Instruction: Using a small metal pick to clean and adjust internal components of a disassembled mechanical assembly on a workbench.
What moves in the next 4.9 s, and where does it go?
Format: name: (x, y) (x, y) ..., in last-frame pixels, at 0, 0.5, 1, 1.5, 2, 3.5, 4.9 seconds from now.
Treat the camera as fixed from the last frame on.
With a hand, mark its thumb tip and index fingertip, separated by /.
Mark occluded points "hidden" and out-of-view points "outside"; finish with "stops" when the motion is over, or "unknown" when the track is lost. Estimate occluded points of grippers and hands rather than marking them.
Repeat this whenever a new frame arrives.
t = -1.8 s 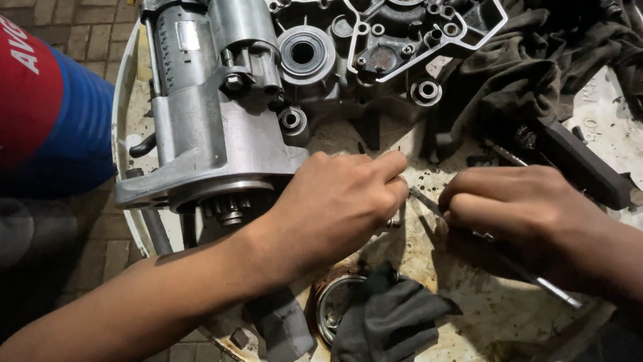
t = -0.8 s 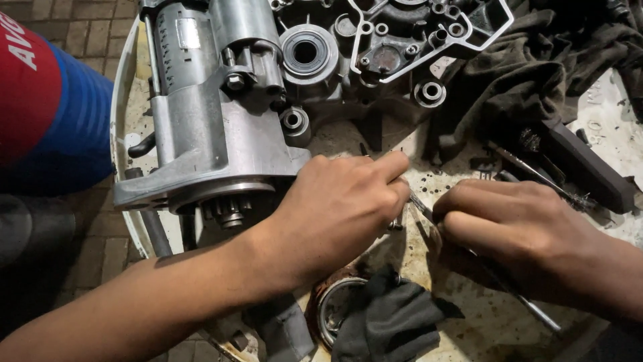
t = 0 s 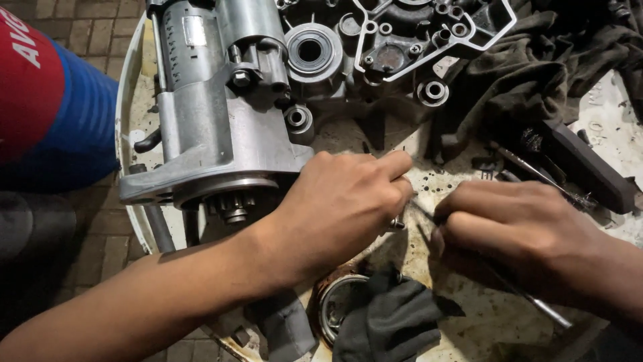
thin metal pick: (490, 265) (495, 262) (506, 254) (505, 248) (516, 245) (520, 211) (476, 259)
left hand: (400, 193)/(379, 202) (399, 192)/(383, 203) (401, 185)/(381, 197) (395, 186)/(384, 197) (403, 188)/(389, 192) (381, 185)/(382, 194) (402, 184)/(385, 194)
right hand: (438, 244)/(466, 244) (438, 236)/(475, 242) (450, 224)/(475, 233) (451, 218)/(487, 231) (452, 210)/(487, 223) (453, 195)/(457, 195) (428, 223)/(459, 233)

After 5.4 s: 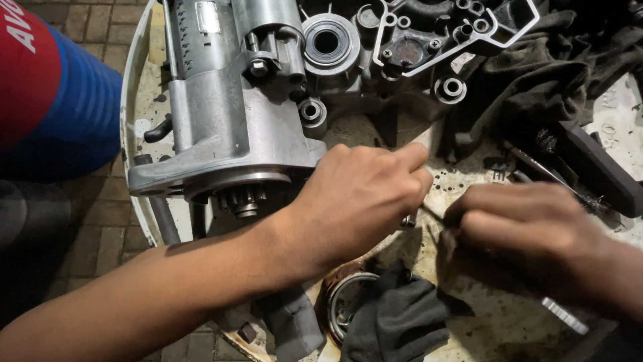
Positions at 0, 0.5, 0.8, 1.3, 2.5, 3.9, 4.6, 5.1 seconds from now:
thin metal pick: (504, 269) (546, 242) (542, 243) (545, 228) (552, 182) (539, 209) (550, 221) (546, 215)
left hand: (421, 180)/(395, 193) (423, 184)/(388, 195) (419, 179)/(393, 187) (400, 172)/(402, 183) (400, 177)/(398, 190) (402, 178)/(399, 191) (390, 178)/(397, 189) (396, 183)/(397, 191)
right hand: (450, 241)/(497, 248) (474, 201)/(505, 214) (469, 204)/(506, 219) (474, 202)/(480, 209) (482, 164)/(502, 189) (462, 183)/(505, 202) (480, 187)/(500, 209) (480, 186)/(490, 202)

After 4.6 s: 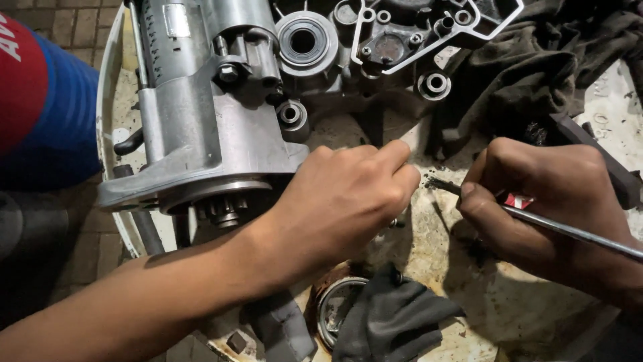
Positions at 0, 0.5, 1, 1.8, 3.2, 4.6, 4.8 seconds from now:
thin metal pick: (537, 220) (533, 214) (519, 222) (601, 85) outside outside outside
left hand: (374, 180)/(382, 191) (381, 184)/(382, 194) (390, 183)/(380, 195) (420, 167)/(401, 179) (508, 126)/(514, 122) (500, 121)/(508, 111) (490, 143)/(529, 120)
right hand: (466, 187)/(486, 208) (466, 185)/(477, 202) (447, 193)/(473, 212) (584, 156)/(600, 151) (596, 146)/(639, 153) (586, 118)/(641, 154) (576, 117)/(628, 153)

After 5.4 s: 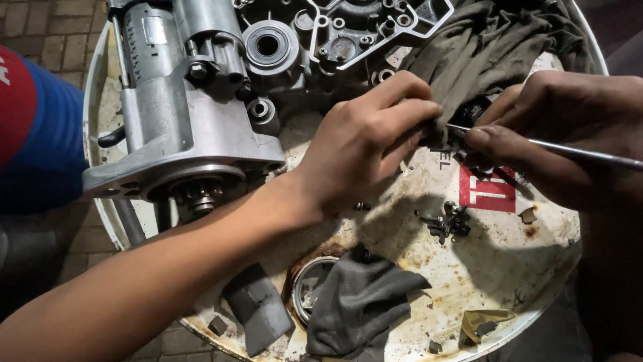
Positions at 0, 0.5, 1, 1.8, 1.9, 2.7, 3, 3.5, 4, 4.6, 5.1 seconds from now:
thin metal pick: (551, 147) (563, 100) (559, 95) (544, 103) (536, 108) (539, 119) (537, 131) (564, 120) (554, 97) (526, 112) (520, 120)
left hand: (429, 135)/(436, 113) (443, 119)/(439, 113) (449, 122)/(455, 113) (447, 136)/(462, 121) (444, 129)/(450, 121) (443, 120)/(461, 121) (436, 116)/(448, 124) (430, 117)/(443, 105) (440, 125)/(452, 106) (444, 135)/(451, 110) (442, 136)/(452, 123)
right hand: (472, 129)/(505, 146) (520, 78)/(548, 94) (552, 53)/(574, 80) (568, 37)/(558, 83) (577, 36)/(559, 96) (608, 79)/(547, 115) (613, 108)/(551, 122) (582, 108)/(557, 119) (616, 55)/(569, 102) (602, 36)/(539, 121) (608, 49)/(535, 122)

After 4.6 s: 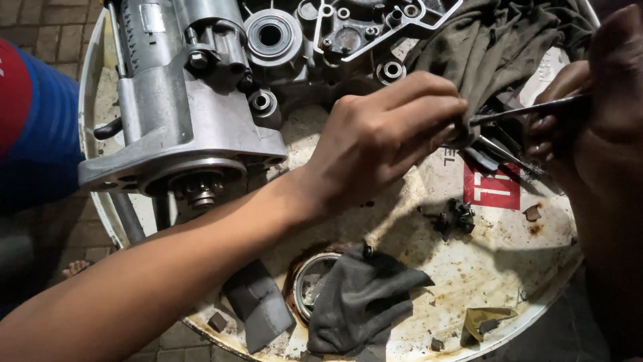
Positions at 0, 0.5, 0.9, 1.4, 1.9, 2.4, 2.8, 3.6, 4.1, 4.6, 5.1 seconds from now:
thin metal pick: (537, 108) (532, 116) (543, 112) (583, 82) (557, 126) (539, 133) (565, 126) hidden hidden hidden hidden
left hand: (454, 130)/(462, 105) (452, 132)/(462, 117) (457, 130)/(454, 135) (424, 103)/(418, 112) (486, 167)/(488, 130) (503, 170)/(512, 133) (476, 151)/(494, 122) (487, 143)/(497, 116) (485, 137)/(507, 101) (477, 161)/(504, 139) (477, 147)/(512, 123)
right hand: (622, 27)/(550, 117) (629, 41)/(546, 117) (624, 43)/(554, 137) (606, 101)/(616, 118) (590, 112)/(582, 117) (570, 25)/(542, 144) (530, 131)/(533, 170) (459, 155)/(486, 165) (465, 162)/(475, 146) (467, 159)/(477, 144) (467, 156)/(479, 141)

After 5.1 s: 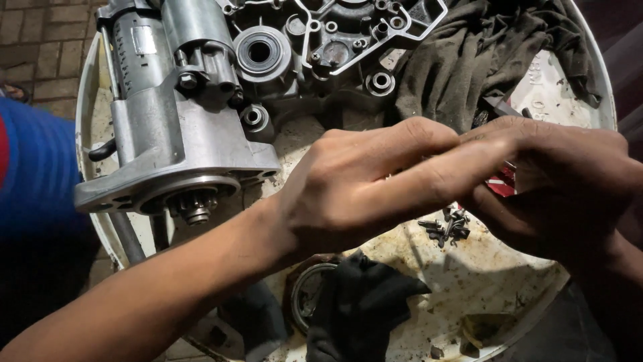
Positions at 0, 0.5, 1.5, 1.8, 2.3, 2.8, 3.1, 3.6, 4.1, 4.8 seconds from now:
left hand: (457, 166)/(487, 144) (445, 180)/(459, 171) (450, 176)/(455, 171) (457, 158)/(484, 129) (454, 166)/(469, 145) (483, 182)/(480, 155) (464, 161)/(484, 157) (479, 190)/(484, 145) (433, 124)/(472, 108) (411, 130)/(459, 107)
right hand: (453, 170)/(464, 154) (451, 173)/(461, 157) (451, 170)/(463, 149) (446, 166)/(462, 154) (440, 177)/(451, 160) (450, 167)/(459, 170) (449, 162)/(466, 191) (442, 167)/(448, 173) (442, 166)/(449, 169) (423, 178)/(437, 173)

